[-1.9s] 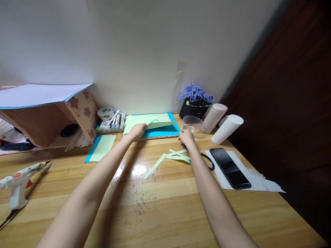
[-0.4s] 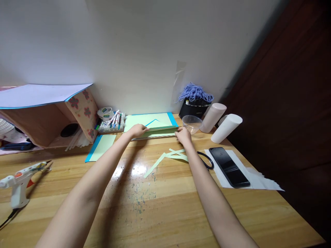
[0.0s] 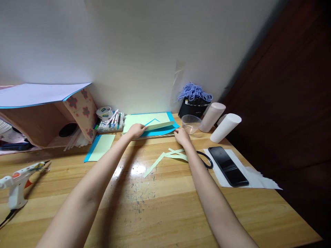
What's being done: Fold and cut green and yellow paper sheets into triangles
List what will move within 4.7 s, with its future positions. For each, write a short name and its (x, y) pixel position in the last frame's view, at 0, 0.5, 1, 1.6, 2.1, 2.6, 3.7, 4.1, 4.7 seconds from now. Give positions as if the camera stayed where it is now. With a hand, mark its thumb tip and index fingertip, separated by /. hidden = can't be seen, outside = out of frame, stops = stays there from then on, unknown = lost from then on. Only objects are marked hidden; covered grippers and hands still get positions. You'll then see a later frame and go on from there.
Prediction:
green and blue paper sheets: (151, 122) (150, 122) (151, 122) (151, 122) (151, 112) (151, 112) (151, 121) stops
left hand: (148, 127)/(145, 132) (147, 127)/(145, 131) (148, 129)/(146, 131) (148, 129)/(147, 131) (142, 123)/(141, 127) (142, 123)/(141, 126) (149, 136)/(148, 132) (150, 136)/(148, 132) (150, 139)/(148, 132)
right hand: (175, 132)/(172, 133) (177, 133)/(170, 129) (176, 130)/(173, 130) (176, 127)/(176, 124) (177, 132)/(174, 130) unknown

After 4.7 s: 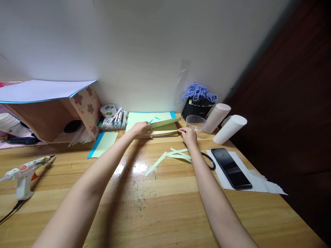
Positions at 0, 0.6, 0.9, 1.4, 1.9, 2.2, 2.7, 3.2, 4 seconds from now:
yellow paper sheet: (163, 130) (162, 128) (162, 127) hidden hidden (186, 161) (228, 138) (255, 122) (256, 129)
bunch of green paper strips: (171, 155) (171, 155) (171, 155) (171, 155) (171, 155) (159, 159) (177, 155) (180, 153) (179, 155)
left hand: (152, 138)/(151, 131) (151, 131)/(150, 131) (151, 130)/(150, 130) (143, 128)/(151, 126) (145, 157)/(149, 154) (151, 170)/(150, 169) (159, 163)/(159, 166) (173, 157)/(174, 154) (175, 160)/(175, 157)
right hand: (180, 131)/(177, 131) (174, 127)/(175, 133) (168, 126)/(167, 132) (176, 128)/(178, 128) (208, 150)/(207, 145) (210, 150)/(208, 148) unknown

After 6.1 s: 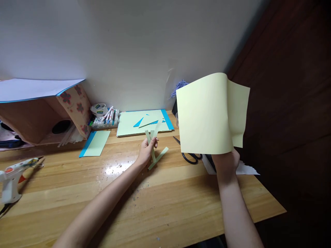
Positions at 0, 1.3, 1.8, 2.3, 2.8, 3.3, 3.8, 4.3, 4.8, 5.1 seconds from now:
yellow paper sheet: (212, 114) (193, 126) (176, 132) (159, 139) (143, 148) stops
bunch of green paper strips: (154, 144) (158, 156) (153, 159) (113, 148) (111, 155) (127, 171) (140, 170) stops
left hand: (155, 137)/(157, 141) (156, 161)/(154, 161) (145, 163)/(147, 165) (116, 152)/(114, 152) (114, 157)/(112, 151) (130, 167)/(134, 163) (129, 165)/(134, 162) (137, 168)/(144, 167) (141, 172)/(148, 176) (133, 164)/(140, 164)
right hand: (225, 142)/(221, 133) (212, 145)/(217, 134) unknown

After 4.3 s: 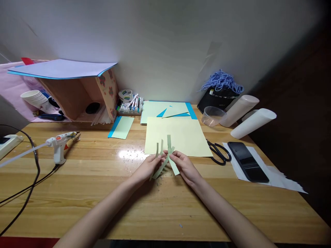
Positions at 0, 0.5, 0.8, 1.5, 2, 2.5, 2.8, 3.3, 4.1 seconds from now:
bunch of green paper strips: (167, 158) (168, 158) (165, 159) (162, 161) (161, 159) (167, 164) (168, 162) (171, 168) (162, 175)
left hand: (165, 155)/(170, 156) (170, 160)/(175, 165) (159, 151)/(165, 152) (165, 153)/(167, 158) (159, 150)/(163, 154) (169, 158)/(169, 163) (169, 158)/(173, 164) (173, 164)/(178, 168) (165, 154)/(174, 166)
right hand: (171, 155)/(171, 157) (171, 155)/(173, 157) (172, 154)/(173, 154) (165, 164)/(166, 160) (174, 153)/(175, 153) (168, 159)/(171, 159) (172, 157)/(174, 153) (172, 158)/(168, 156) (166, 162)/(167, 160)

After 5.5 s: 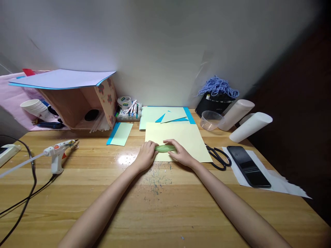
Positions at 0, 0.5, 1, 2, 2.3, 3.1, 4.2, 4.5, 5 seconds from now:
yellow paper sheet: (176, 139) (176, 139) (176, 139) (176, 139) (176, 139) (176, 139) (173, 142) (167, 141) (156, 124)
bunch of green paper strips: (163, 148) (163, 151) (163, 150) (162, 148) (188, 120) hidden hidden hidden hidden
left hand: (157, 151)/(159, 147) (157, 151)/(157, 150) (158, 151)/(158, 152) (156, 149)/(155, 150) (154, 145)/(153, 143) (156, 147)/(157, 145) (150, 142)/(147, 136) (143, 138)/(143, 140) (130, 132)/(131, 131)
right hand: (171, 153)/(164, 143) (172, 155)/(162, 143) (167, 147)/(163, 142) (168, 148)/(167, 149) (199, 126)/(198, 125) (226, 122)/(229, 116) (179, 144)/(174, 136) (187, 137)/(184, 131) (186, 134)/(187, 135)

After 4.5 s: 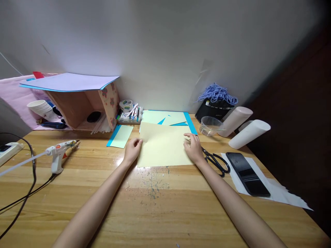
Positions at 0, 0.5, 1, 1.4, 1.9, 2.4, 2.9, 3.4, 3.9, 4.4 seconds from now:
yellow paper sheet: (167, 145) (156, 128) (162, 140) (162, 144) (164, 145) (164, 146) (164, 147) (164, 147) (167, 163) (166, 165)
left hand: (143, 141)/(143, 143) (131, 134)/(132, 134) (153, 145)/(155, 144) (159, 150)/(161, 149) (155, 148)/(158, 147) (157, 149)/(159, 147) (156, 149)/(159, 147) (156, 149)/(159, 148) (157, 150)/(160, 153) (156, 148)/(158, 153)
right hand: (186, 142)/(184, 136) (186, 139)/(186, 139) (175, 153)/(173, 151) (162, 167)/(160, 168) (174, 145)/(170, 141) (172, 148)/(171, 143) (172, 147)/(171, 143) (172, 146)/(171, 143) (173, 147)/(170, 146) (171, 147)/(169, 147)

